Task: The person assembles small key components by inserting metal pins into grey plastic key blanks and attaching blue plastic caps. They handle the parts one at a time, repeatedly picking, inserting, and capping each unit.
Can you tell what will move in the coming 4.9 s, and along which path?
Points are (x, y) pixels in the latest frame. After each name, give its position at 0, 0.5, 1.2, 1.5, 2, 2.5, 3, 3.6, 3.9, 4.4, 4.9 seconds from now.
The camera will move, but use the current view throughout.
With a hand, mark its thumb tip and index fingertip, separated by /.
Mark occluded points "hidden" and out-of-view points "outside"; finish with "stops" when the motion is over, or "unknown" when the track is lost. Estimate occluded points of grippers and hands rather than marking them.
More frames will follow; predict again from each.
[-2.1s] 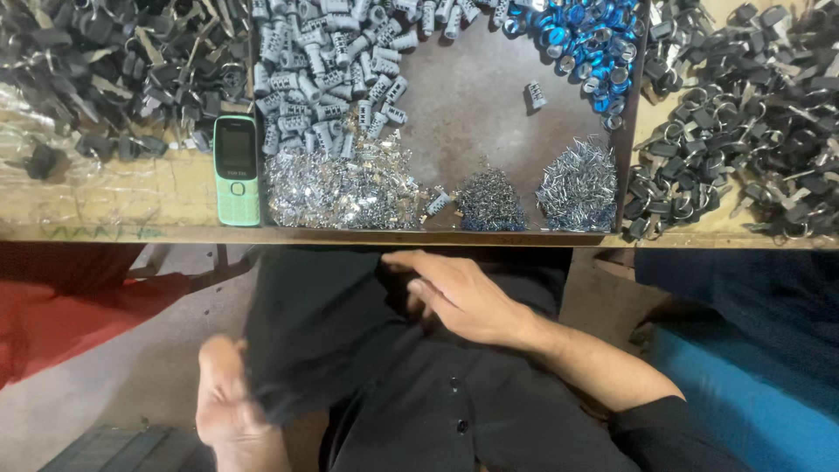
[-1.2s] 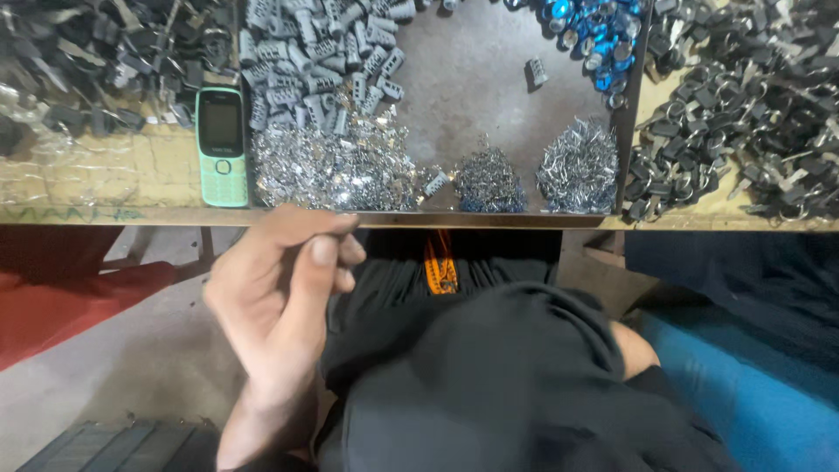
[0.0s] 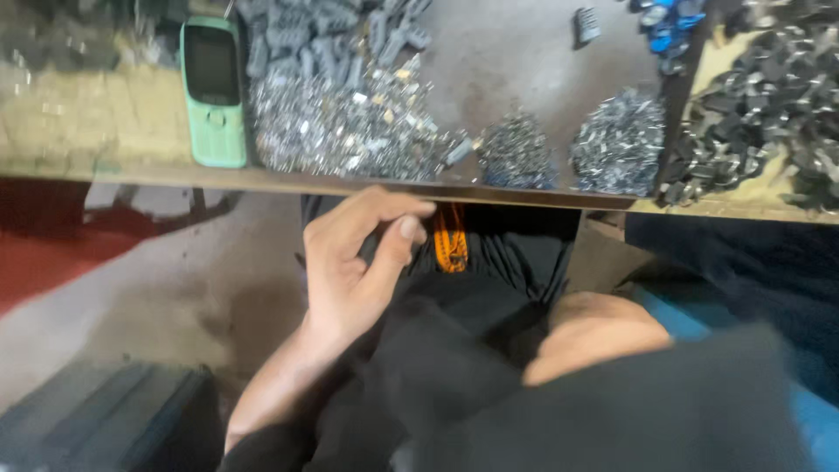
grey slotted lock cylinder: (458, 152) (458, 152) (458, 152) (458, 152) (458, 152) (458, 152) (458, 152) (458, 152) (458, 152) (458, 152) (508, 1)
left hand: (412, 217)/(423, 210) (414, 216)/(427, 209) (446, 309)/(462, 266) (403, 221)/(374, 178) (333, 213)/(322, 206) (327, 219)/(316, 176) (315, 82)/(333, 62) (265, 69)/(283, 57) (241, 84)/(259, 71) (218, 110)/(233, 99) (239, 191)/(237, 176)
right hand: (541, 260)/(519, 228) (568, 295)/(547, 265) (524, 228)/(527, 211) (557, 227)/(562, 219) (560, 259)/(579, 256) (664, 210)/(657, 187) (702, 157)/(677, 130) (641, 200)/(626, 183) (721, 183)/(715, 154) (517, 169)/(524, 142) (529, 52)/outside

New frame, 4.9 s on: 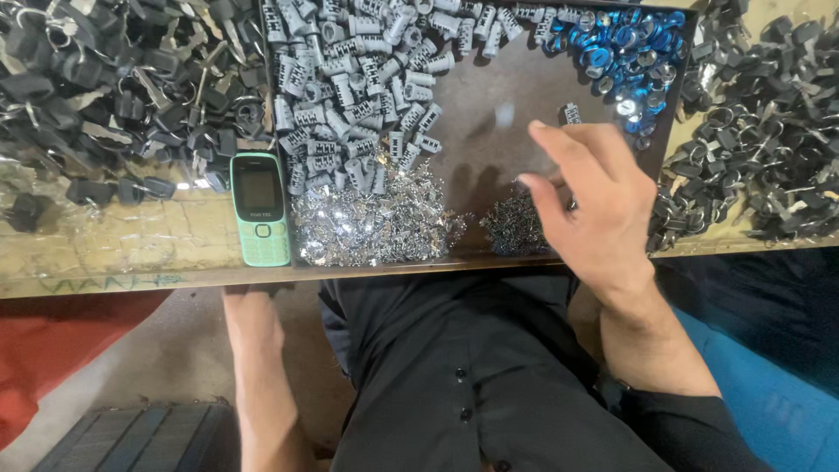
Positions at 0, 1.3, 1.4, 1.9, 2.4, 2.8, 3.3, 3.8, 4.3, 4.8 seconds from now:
small metal plate: hidden (428, 252) (432, 249) (456, 279) (468, 264) (456, 262) (510, 260) (521, 267) (517, 258) (512, 263)
tiny metal spring: hidden hidden hidden hidden hidden (538, 173) (519, 263) (526, 269) hidden hidden
left hand: (269, 266)/(265, 250) (418, 264)/(413, 251) (425, 259)/(420, 246) (457, 281)/(448, 279) (460, 267)/(456, 265) (454, 266)/(446, 267) (506, 260)/(502, 261) (513, 266)/(507, 269) (510, 256)/(511, 257) (510, 261)/(507, 265)
right hand: (530, 179)/(538, 142) (447, 234)/(441, 224) (449, 231)/(444, 221) (465, 289)/(469, 277) (539, 200)/(548, 177) (540, 178)/(545, 171) (530, 258)/(527, 257) (537, 266)/(533, 260) (619, 224)/(623, 200) (660, 215)/(658, 208)

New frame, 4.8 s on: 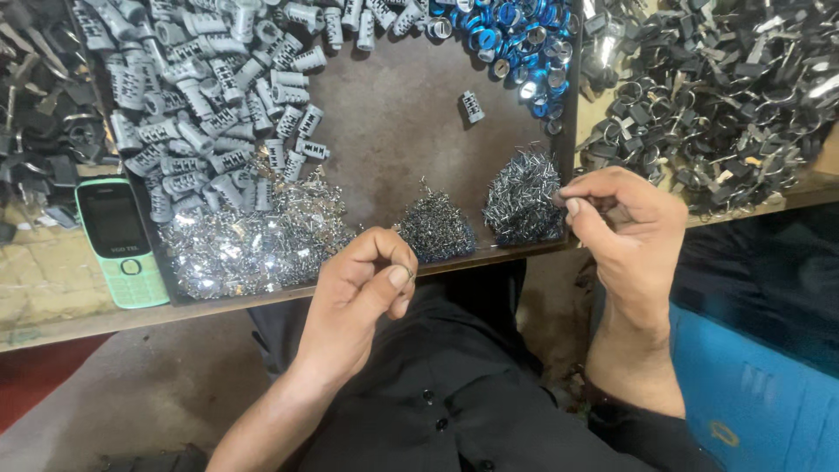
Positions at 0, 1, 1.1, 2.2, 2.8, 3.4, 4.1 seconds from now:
small metal plate: (410, 271) (431, 273) (429, 274) (423, 270) (410, 264) (404, 258) (399, 252)
thin metal pin: (560, 198) (437, 274) (434, 273) (426, 271) hidden hidden hidden
left hand: (407, 270)/(406, 274) (416, 269)/(422, 273) (418, 271)/(423, 273) (411, 270)/(417, 272) (404, 265)/(406, 262) (404, 260)/(401, 259) (398, 252)/(392, 256)
right hand: (570, 200)/(567, 194) (436, 268)/(449, 266) (433, 270)/(447, 265) (427, 269)/(434, 265) (410, 265)/(420, 258) (400, 266)/(415, 252) (396, 249)/(412, 240)

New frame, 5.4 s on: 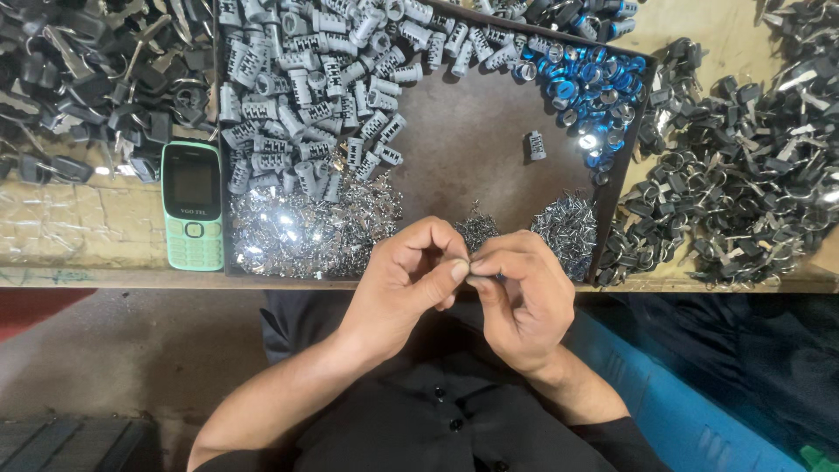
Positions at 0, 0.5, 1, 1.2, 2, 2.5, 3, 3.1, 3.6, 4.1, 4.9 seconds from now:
small metal plate: (468, 267) (472, 272) (470, 273) (467, 278) (475, 285) (478, 280) (482, 284) (481, 284) (476, 280) (477, 285) (483, 286)
left hand: (466, 265)/(460, 267) (469, 273)/(458, 272) (466, 274)/(459, 274) (465, 281)/(456, 278) (472, 284)/(464, 283) (476, 281)/(469, 279) (480, 287)/(472, 283) (480, 288)/(471, 283) (473, 284)/(466, 282) (476, 294)/(464, 289) (478, 285)/(471, 284)
right hand: (469, 266)/(482, 263) (478, 273)/(485, 262) (469, 270)/(483, 269) (472, 276)/(481, 270) (479, 284)/(490, 276) (479, 279)/(494, 273) (488, 281)/(497, 272) (488, 283)/(497, 273) (479, 286)/(490, 275) (487, 289)/(493, 278) (485, 293)/(498, 283)

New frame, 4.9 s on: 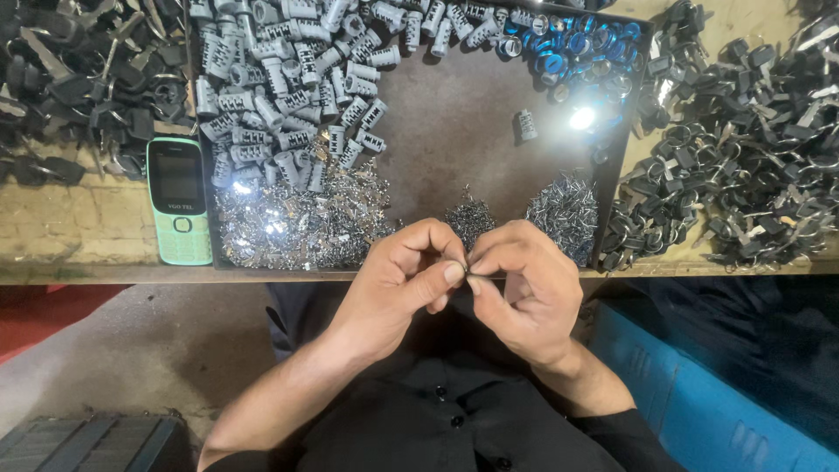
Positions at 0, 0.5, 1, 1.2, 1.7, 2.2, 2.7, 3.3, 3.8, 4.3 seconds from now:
small metal plate: (467, 270) (468, 271) (461, 271) (464, 269) (463, 270) (461, 262) (487, 264) (486, 281) hidden hidden
left hand: (461, 268)/(454, 269) (463, 270)/(455, 270) (457, 276)/(449, 273) (459, 273)/(452, 270) (461, 273)/(451, 272) (455, 264)/(452, 262) (480, 265)/(478, 263) (481, 286)/(473, 280) (239, 248)/(231, 246) (191, 285)/(179, 280)
right hand: (470, 277)/(481, 266) (467, 274)/(483, 264) (463, 278)/(475, 266) (464, 273)/(479, 264) (465, 277)/(478, 265) (478, 273)/(485, 267) (572, 233)/(575, 218) (488, 287)/(497, 274) (531, 244)/(534, 244) (524, 239)/(526, 235)

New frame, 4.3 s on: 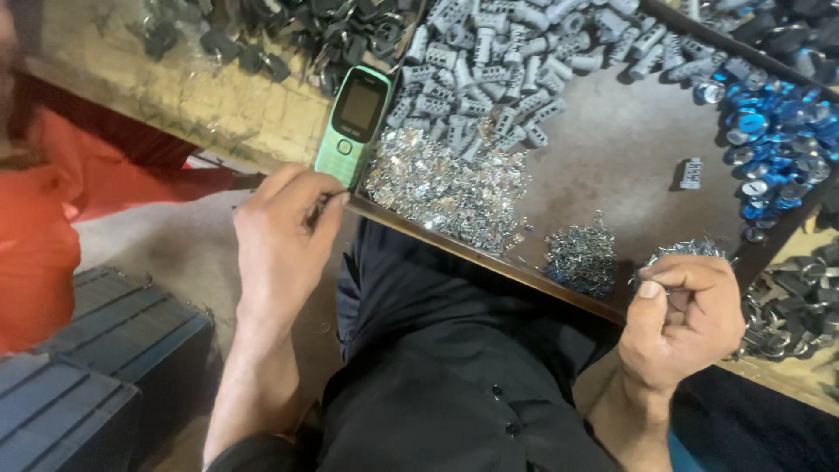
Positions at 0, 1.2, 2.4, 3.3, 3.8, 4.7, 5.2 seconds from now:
small metal plate: hidden hidden (517, 236) (524, 270) (515, 259) (583, 294) (580, 290)
left hand: (340, 198)/(336, 189) (385, 179)/(380, 175) (507, 246)/(504, 225) (522, 270)/(509, 269) (513, 258)/(506, 259) (576, 289)/(564, 289) (570, 288)/(564, 284)
right hand: (656, 279)/(659, 277) (694, 292)/(694, 278) (533, 236)/(535, 220) (571, 259)/(601, 223) (638, 221)/(645, 203) (595, 299)/(596, 291) (600, 305)/(617, 268)

